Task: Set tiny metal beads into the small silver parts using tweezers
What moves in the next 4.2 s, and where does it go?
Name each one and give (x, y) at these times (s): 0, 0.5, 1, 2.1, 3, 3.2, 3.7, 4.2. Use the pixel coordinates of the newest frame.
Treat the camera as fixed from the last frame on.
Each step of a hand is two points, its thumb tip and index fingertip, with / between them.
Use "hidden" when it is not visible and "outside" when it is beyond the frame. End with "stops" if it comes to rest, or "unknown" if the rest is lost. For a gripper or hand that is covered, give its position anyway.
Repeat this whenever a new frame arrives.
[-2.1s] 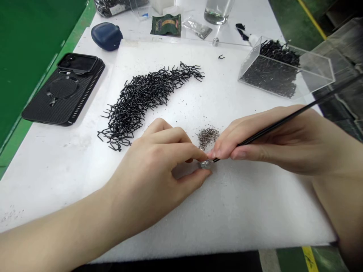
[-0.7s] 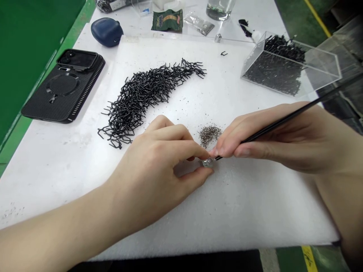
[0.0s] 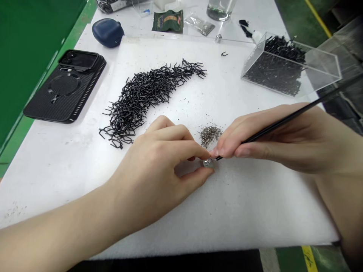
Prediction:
black tweezers: (289, 117) (288, 117) (288, 117) (298, 98) (296, 93) (296, 93) (296, 94) (298, 95)
right hand: (231, 157)/(221, 158) (232, 157)/(223, 158) (231, 157)/(222, 158) (229, 136)/(225, 131) (225, 134)/(223, 132) (226, 133)/(223, 131) stops

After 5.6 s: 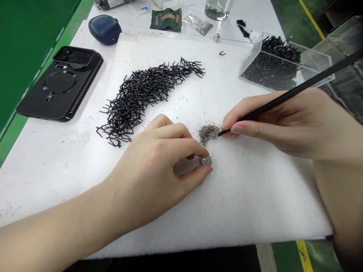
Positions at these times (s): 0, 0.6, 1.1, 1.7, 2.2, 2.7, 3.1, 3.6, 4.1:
black tweezers: (291, 93) (293, 93) (291, 103) (288, 111) (285, 111) (286, 112) (288, 110) (288, 109) (286, 112)
right hand: (226, 132)/(224, 131) (227, 132)/(223, 129) (229, 147)/(226, 147) (227, 153)/(221, 154) (226, 155)/(220, 155) (228, 156)/(220, 155) (229, 154)/(221, 155) (229, 154)/(224, 155) (229, 154)/(221, 153)

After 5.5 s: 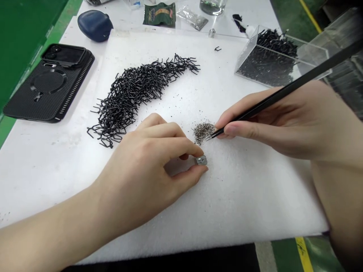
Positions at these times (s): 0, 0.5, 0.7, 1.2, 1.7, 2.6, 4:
black tweezers: (285, 91) (287, 96) (285, 103) (282, 107) (280, 107) stops
right hand: (220, 133)/(219, 130) (225, 142)/(225, 142) (223, 152)/(221, 153) (221, 155)/(216, 154) (220, 154)/(215, 154) (222, 154)/(215, 153) (221, 151)/(217, 154)

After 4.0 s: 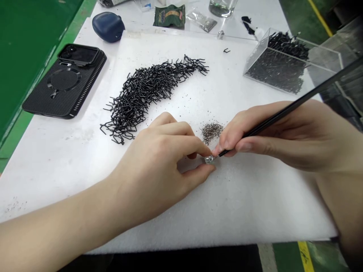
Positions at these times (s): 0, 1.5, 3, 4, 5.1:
black tweezers: (291, 108) (289, 110) (290, 109) (301, 104) (254, 146)
right hand: (230, 151)/(227, 153) (229, 151)/(225, 151) (229, 150)/(224, 152) (239, 148)/(233, 148) (193, 74)/(197, 66)

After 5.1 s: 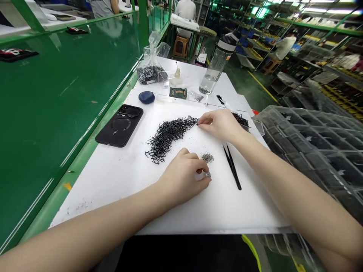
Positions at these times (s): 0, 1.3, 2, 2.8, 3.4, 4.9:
small silver metal block: (208, 175) (209, 159) (208, 154) (209, 153) stops
small bent black piece: (197, 122) (218, 140) (218, 150) (218, 151) (217, 155) (223, 153)
left hand: (208, 179)/(209, 176) (210, 165)/(214, 158) (215, 160)/(209, 151) (213, 157)/(211, 148) (214, 160)/(212, 151) (215, 160)/(213, 149)
right hand: (195, 125)/(197, 121) (220, 140)/(217, 141) (218, 155)/(222, 143) (219, 155)/(231, 140) (219, 160)/(226, 149) (223, 156)/(234, 149)

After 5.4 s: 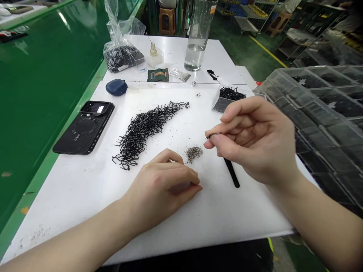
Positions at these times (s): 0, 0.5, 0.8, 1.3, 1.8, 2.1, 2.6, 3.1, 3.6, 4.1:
black tweezers: (229, 164) (229, 164) (229, 164) (229, 164) (229, 164) (229, 164) (229, 164) (237, 153) (244, 122) (237, 130)
small silver metal block: (191, 167) (194, 179) (194, 179) (194, 179) (194, 179) (194, 179) (195, 177) (194, 176) stops
small bent black piece: (212, 135) (209, 136) (207, 138) (207, 139) (213, 128) (261, 78) hidden hidden hidden hidden
left hand: (202, 185)/(203, 188) (191, 175)/(209, 147) (190, 177)/(208, 146) (182, 166)/(210, 145) (182, 161)/(199, 134) (191, 176)/(207, 163) (193, 181)/(204, 171) (190, 177)/(199, 170) (195, 177)/(196, 172) (196, 176)/(194, 174)
right hand: (211, 140)/(224, 124) (205, 144)/(220, 126) (203, 143)/(218, 129) (204, 145)/(219, 132) (213, 133)/(227, 118) (259, 83)/(263, 80) (277, 85)/(267, 82) (223, 143)/(214, 129) (220, 131)/(213, 135) (208, 147)/(207, 147)

